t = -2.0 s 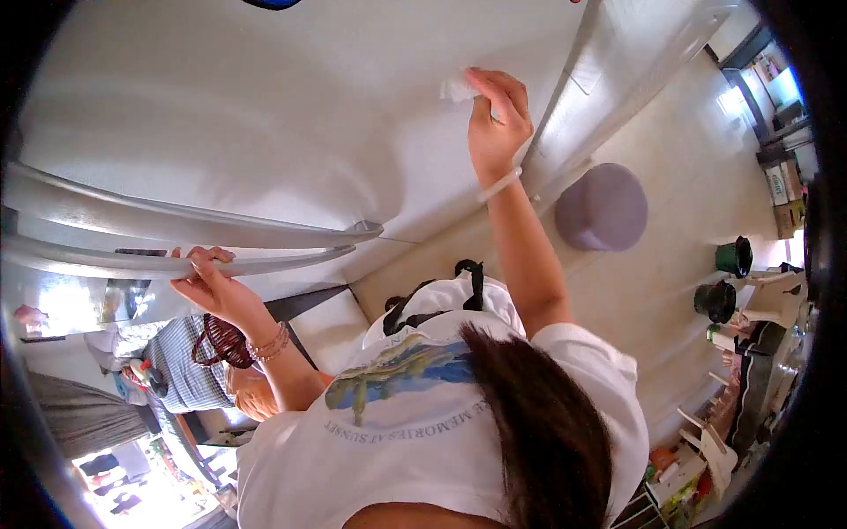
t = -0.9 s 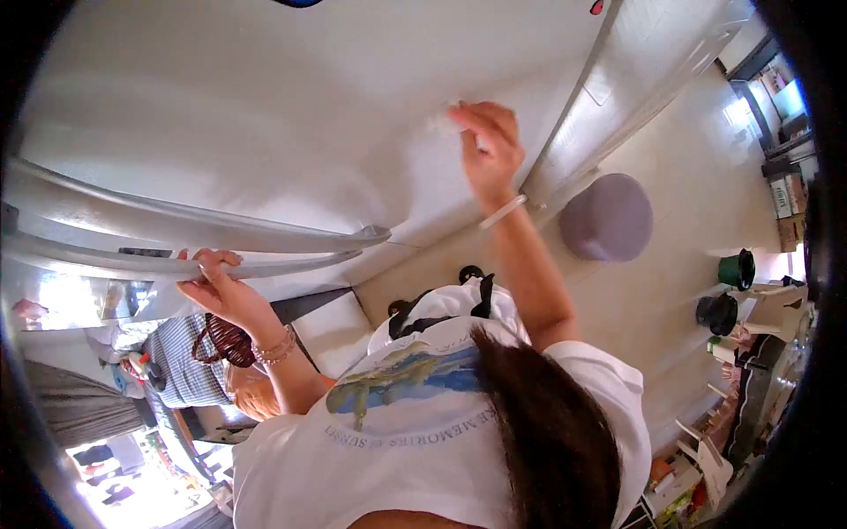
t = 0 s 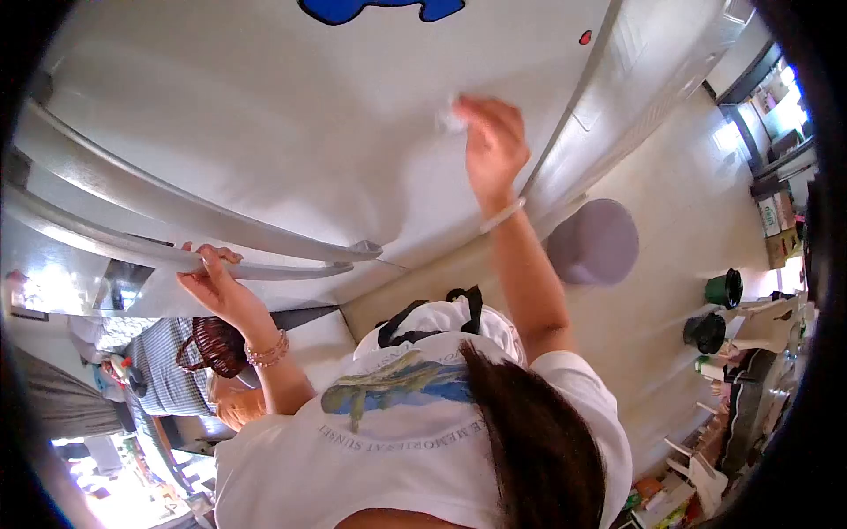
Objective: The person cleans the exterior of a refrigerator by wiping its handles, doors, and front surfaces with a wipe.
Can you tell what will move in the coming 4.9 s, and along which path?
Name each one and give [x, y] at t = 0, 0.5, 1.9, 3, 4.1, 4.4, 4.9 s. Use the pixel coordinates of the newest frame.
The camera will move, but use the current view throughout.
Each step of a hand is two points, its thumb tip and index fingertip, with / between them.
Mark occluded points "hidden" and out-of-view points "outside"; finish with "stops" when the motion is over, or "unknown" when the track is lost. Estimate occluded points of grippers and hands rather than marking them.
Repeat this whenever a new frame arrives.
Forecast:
crumpled white wipe: [450, 116] [404, 109] [274, 195] hidden hidden outside outside
right hand: [475, 103]/[462, 97] [424, 102]/[410, 101] [292, 188]/[271, 193] [302, 201]/[292, 211] unknown

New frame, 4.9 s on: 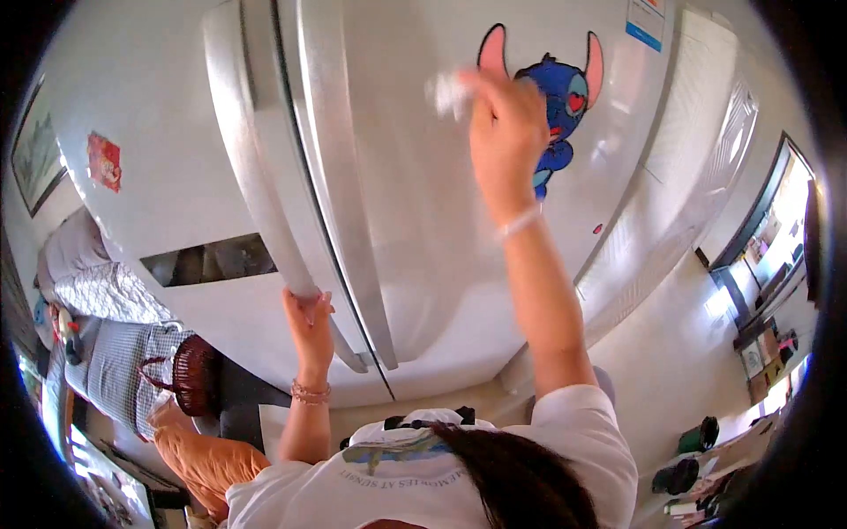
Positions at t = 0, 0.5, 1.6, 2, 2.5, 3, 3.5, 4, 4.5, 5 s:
crumpled white wipe: [449, 94] [484, 141] [535, 36] outside outside outside outside outside outside outside
right hand: [475, 87]/[463, 78] [520, 144]/[513, 131] [562, 50]/[551, 39] [618, 6]/outside outside outside outside outside outside outside

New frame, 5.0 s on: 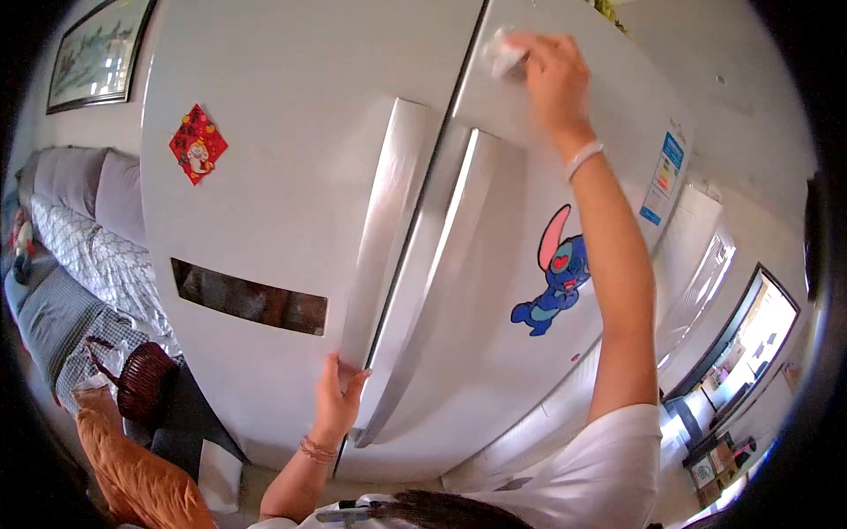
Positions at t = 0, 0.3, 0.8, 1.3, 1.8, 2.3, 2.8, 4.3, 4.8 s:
crumpled white wipe: [503, 53] [501, 9] [465, 109] outside outside [366, 28] outside [602, 27] [567, 23]
right hand: [533, 47]/[521, 39] [523, 13]/[509, 2] [488, 90]/[472, 84] outside outside [412, 12]/[392, 8] [422, 13]/[414, 2] [596, 46]/[597, 24] [578, 51]/[573, 25]

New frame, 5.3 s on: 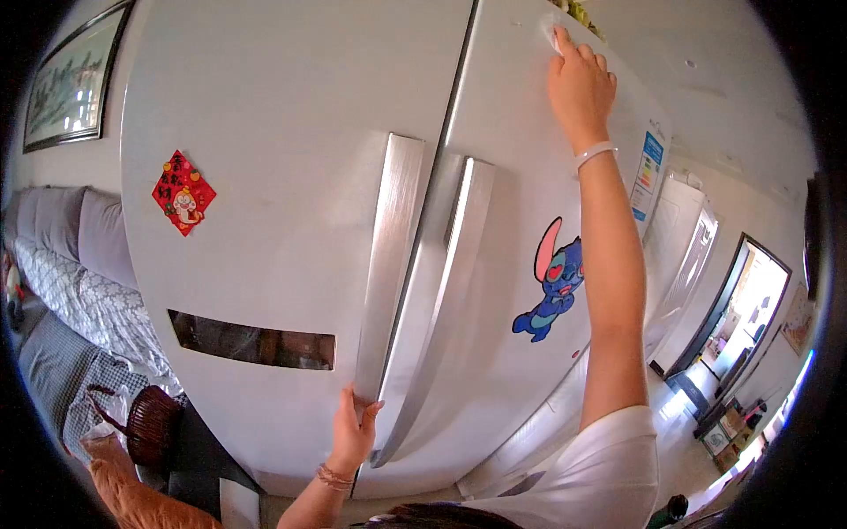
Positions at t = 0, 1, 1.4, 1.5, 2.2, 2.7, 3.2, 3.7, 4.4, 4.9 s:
crumpled white wipe: [551, 33] [513, 59] [508, 84] [513, 107] [552, 62] [554, 55] [531, 92] [468, 134] stops
right hand: [562, 63]/[559, 33] [529, 95]/[525, 57] [521, 122]/[520, 82] [526, 138]/[526, 99] [560, 93]/[563, 61] [565, 92]/[567, 58] [547, 126]/[537, 87] [513, 130]/[469, 112] [507, 148]/[467, 133] [506, 154]/[467, 132]

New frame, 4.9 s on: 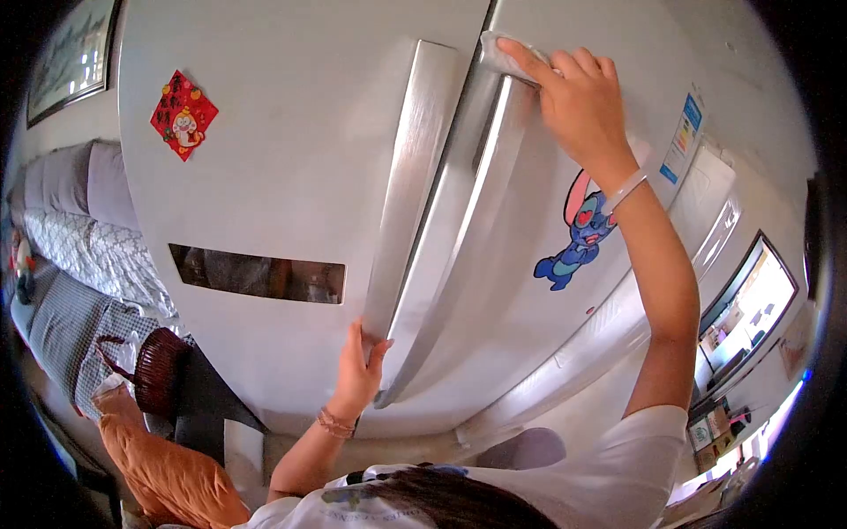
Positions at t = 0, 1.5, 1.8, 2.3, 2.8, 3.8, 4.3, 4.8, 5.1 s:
crumpled white wipe: [507, 58] [291, 182] [312, 182] [297, 187] [299, 178] [307, 160] [310, 155] [307, 166] [303, 177]
left hand: [387, 342]/[372, 320] [80, 363]/[91, 338] [178, 301]/[201, 292] [208, 298]/[226, 296] [212, 298]/[231, 296] [205, 294]/[225, 290] [205, 292]/[225, 290] [204, 300]/[227, 300] [200, 312]/[223, 311]
right hand: [549, 80]/[508, 49] [306, 197]/[309, 148] [314, 185]/[327, 156] [303, 203]/[299, 163] [307, 198]/[304, 153] [310, 187]/[307, 152] [311, 185]/[307, 150] [310, 195]/[305, 160] [314, 202]/[304, 167]

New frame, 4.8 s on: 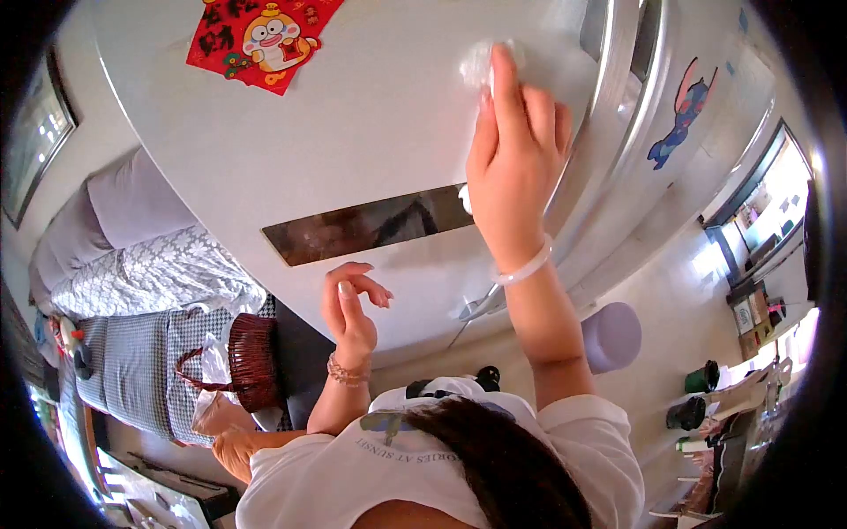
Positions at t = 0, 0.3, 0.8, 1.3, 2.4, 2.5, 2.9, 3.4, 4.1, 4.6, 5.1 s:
crumpled white wipe: [483, 69] [477, 84] [478, 54] [464, 132] hidden hidden hidden hidden hidden outside [366, 95]
left hand: [341, 283]/[363, 268] [342, 301]/[365, 284] [342, 312]/[367, 291] [341, 314]/[365, 297] [248, 306]/[227, 287] [254, 295]/[232, 275] [257, 296]/[235, 275] [273, 288]/[247, 271] [274, 289]/[251, 272] [272, 297]/[255, 271] [274, 306]/[250, 285]
right hand: [486, 106]/[491, 61] [490, 113]/[489, 70] [495, 95]/[491, 45] [485, 149]/[489, 95] unknown

